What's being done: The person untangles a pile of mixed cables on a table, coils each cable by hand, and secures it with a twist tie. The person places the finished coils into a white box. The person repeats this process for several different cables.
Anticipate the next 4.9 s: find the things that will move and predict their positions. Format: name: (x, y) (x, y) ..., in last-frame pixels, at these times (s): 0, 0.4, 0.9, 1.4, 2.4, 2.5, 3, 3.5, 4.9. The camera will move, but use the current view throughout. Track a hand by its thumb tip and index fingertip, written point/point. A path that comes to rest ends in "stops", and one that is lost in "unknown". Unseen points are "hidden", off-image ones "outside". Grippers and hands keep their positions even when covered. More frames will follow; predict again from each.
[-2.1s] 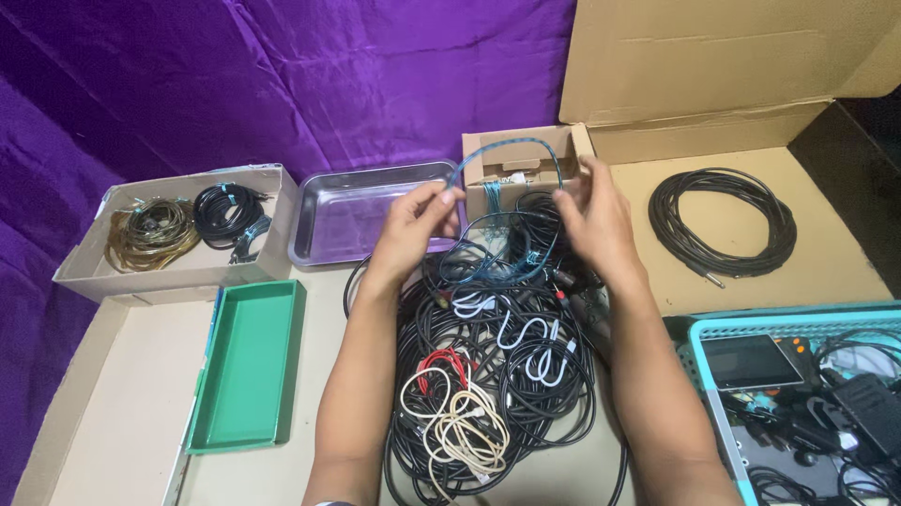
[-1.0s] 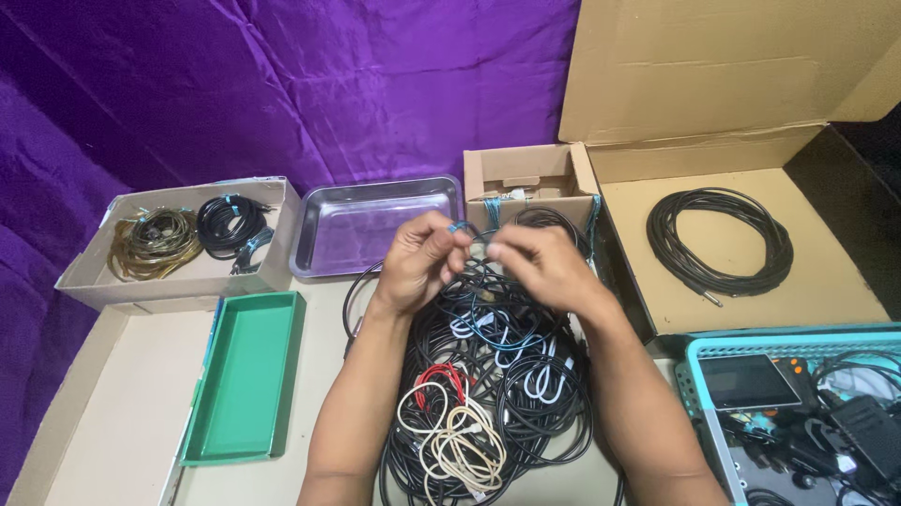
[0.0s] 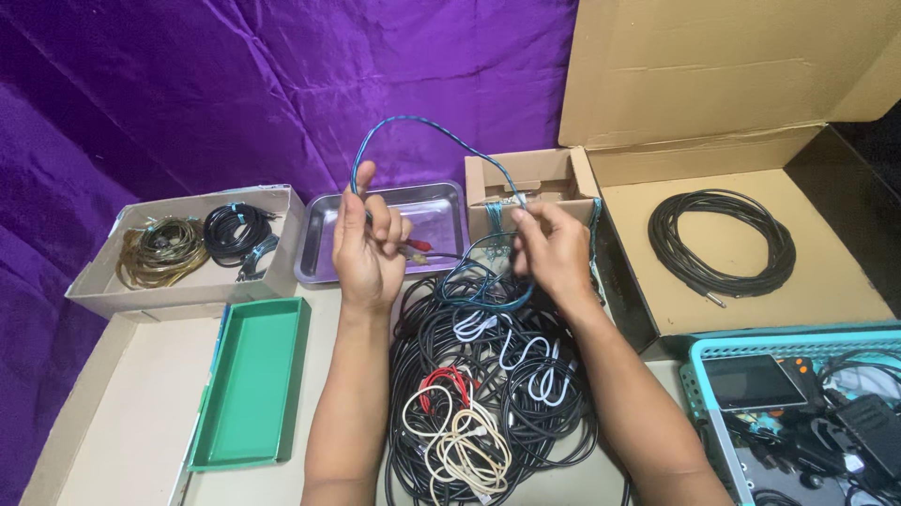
blue audio cable: (450, 197) (467, 249) (481, 250) (484, 242) (448, 213) (434, 206) (441, 232) (490, 252) (492, 256)
left hand: (344, 198)/(373, 170) (448, 219)/(463, 204) (467, 233)/(474, 229) (453, 225)/(472, 261) (362, 201)/(405, 171) (349, 199)/(390, 167) (387, 203)/(421, 171) (483, 241)/(501, 217) (469, 248)/(483, 272)
right hand: (517, 218)/(514, 220) (480, 282)/(484, 311) (484, 269)/(494, 263) (519, 227)/(512, 250) (515, 233)/(518, 222) (528, 225)/(537, 219) (486, 284)/(491, 293) (489, 278)/(485, 306) (530, 250)/(517, 238)

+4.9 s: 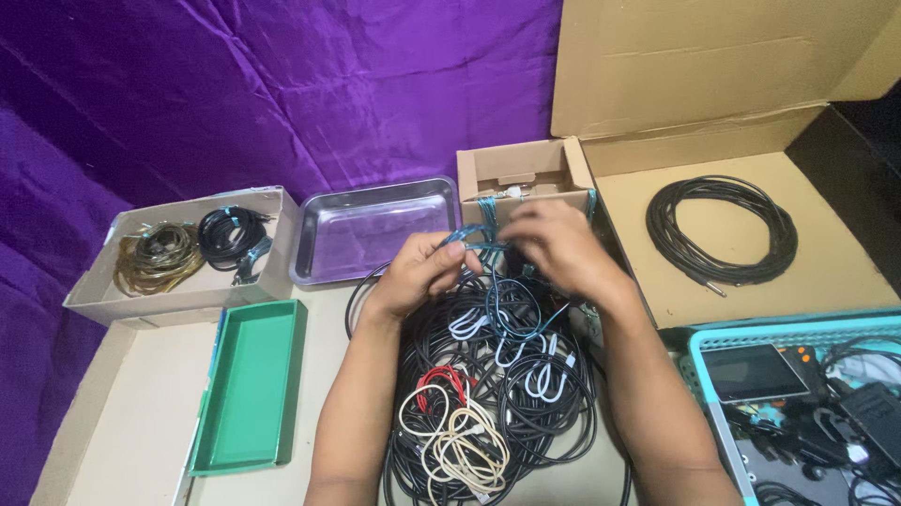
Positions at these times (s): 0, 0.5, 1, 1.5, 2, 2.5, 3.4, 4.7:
blue audio cable: (483, 253) (474, 229) (424, 201) (429, 205) (433, 221) (443, 221) (406, 202) (433, 213)
left hand: (459, 246)/(474, 269) (438, 223)/(457, 244) (363, 196)/(396, 170) (379, 198)/(417, 192) (392, 202)/(430, 205) (408, 205)/(447, 206) (381, 198)/(400, 166) (433, 210)/(448, 182)
right hand: (522, 245)/(508, 234) (522, 203)/(518, 212) (501, 225)/(509, 216) (518, 218)/(496, 226) (485, 253)/(487, 251) (495, 222)/(498, 224) (480, 240)/(480, 240) (468, 274)/(467, 270)

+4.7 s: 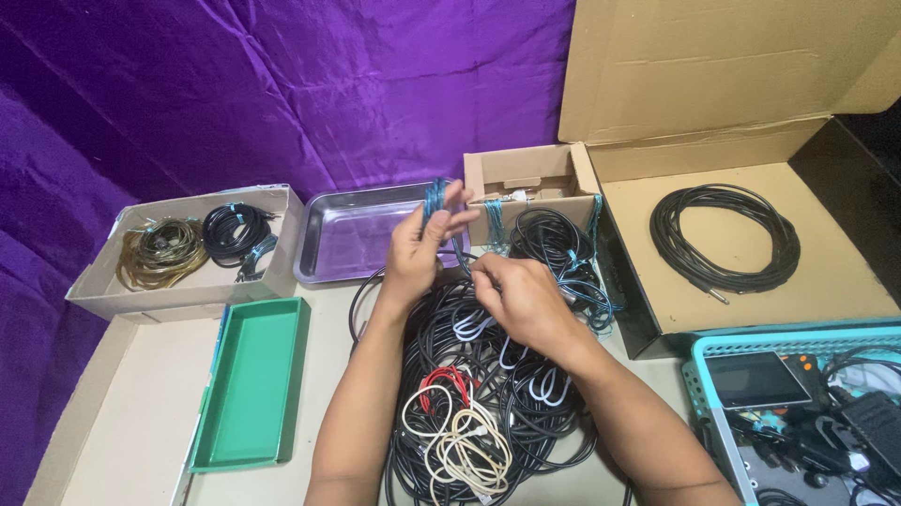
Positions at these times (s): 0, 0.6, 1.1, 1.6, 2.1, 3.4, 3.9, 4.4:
blue audio cable: (442, 214) (480, 232) (472, 235) (469, 241) (466, 239) (419, 200) (399, 203) (451, 223)
left hand: (442, 211)/(457, 183) (484, 237)/(504, 226) (474, 236)/(492, 225) (470, 242)/(488, 247) (473, 244)/(481, 260) (363, 195)/(402, 171) (369, 201)/(396, 169) (466, 225)/(474, 192)
right hand: (476, 276)/(475, 272) (500, 238)/(497, 238) (514, 246)/(518, 231) (509, 279)/(496, 276) (507, 260)/(509, 247) (522, 219)/(527, 209) (502, 239)/(503, 241) (482, 272)/(482, 257)

